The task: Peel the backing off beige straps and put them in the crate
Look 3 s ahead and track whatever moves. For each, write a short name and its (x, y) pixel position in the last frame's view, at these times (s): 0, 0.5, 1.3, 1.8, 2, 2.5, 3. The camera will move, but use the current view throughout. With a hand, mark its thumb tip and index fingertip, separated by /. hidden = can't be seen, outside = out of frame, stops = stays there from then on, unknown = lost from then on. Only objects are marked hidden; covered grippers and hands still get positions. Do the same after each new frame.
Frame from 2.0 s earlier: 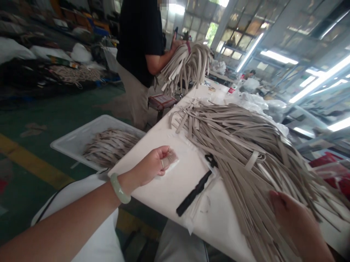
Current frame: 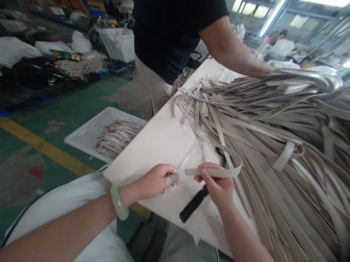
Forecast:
beige strap: (230, 172) (218, 170) (189, 195) (187, 186) (188, 184) (185, 180) (193, 193)
left hand: (183, 176)/(176, 184) (185, 184)/(174, 189) (181, 212)/(171, 209) (185, 208)/(178, 204) (185, 209)/(176, 205) (181, 186)/(178, 186) (182, 208)/(177, 203)
right hand: (202, 169)/(200, 167) (190, 176)/(188, 175) (190, 187)/(178, 175) (188, 184)/(178, 175) (186, 182)/(181, 178) (192, 171)/(193, 183) (203, 167)/(200, 171)

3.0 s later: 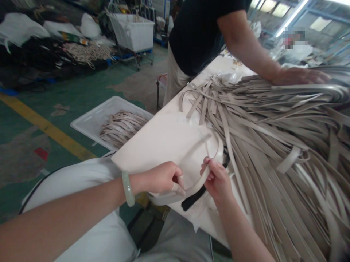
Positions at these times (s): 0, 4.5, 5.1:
right hand: (210, 161)/(206, 164) (172, 140)/(176, 136) (211, 162)/(209, 168)

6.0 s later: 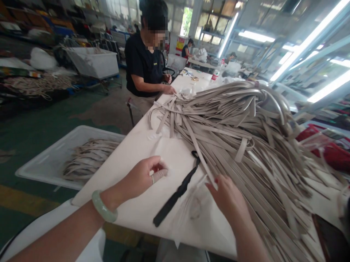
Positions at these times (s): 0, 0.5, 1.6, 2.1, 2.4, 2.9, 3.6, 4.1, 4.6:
beige strap: (203, 161) (201, 163) (179, 144) (171, 232) (177, 184) (176, 181) (187, 166) (175, 175) (177, 177)
left hand: (169, 172)/(168, 172) (169, 179)/(162, 177) (169, 176)/(164, 175) outside (161, 200)/(157, 200) (163, 197)/(161, 197) (168, 190)/(162, 192) (164, 190)/(161, 191) (164, 191)/(161, 193)
right hand: (204, 185)/(209, 186) (212, 198)/(216, 200) (165, 173)/(168, 168) (194, 212)/(193, 234) (182, 165)/(184, 185) (184, 154)/(174, 167) (167, 179)/(162, 178) (166, 171)/(160, 173) (174, 163)/(166, 168)

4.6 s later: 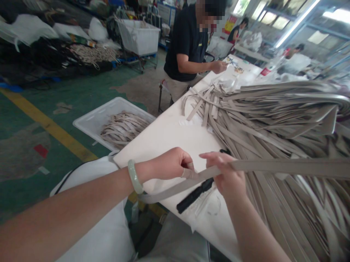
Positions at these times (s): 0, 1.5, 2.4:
beige strap: (216, 170) (186, 132) (218, 180)
left hand: (199, 178)/(193, 179) (189, 136)/(190, 144) (228, 194)/(231, 195)
right hand: (220, 156)/(207, 158) (200, 187)/(186, 174) (236, 167)/(212, 168)

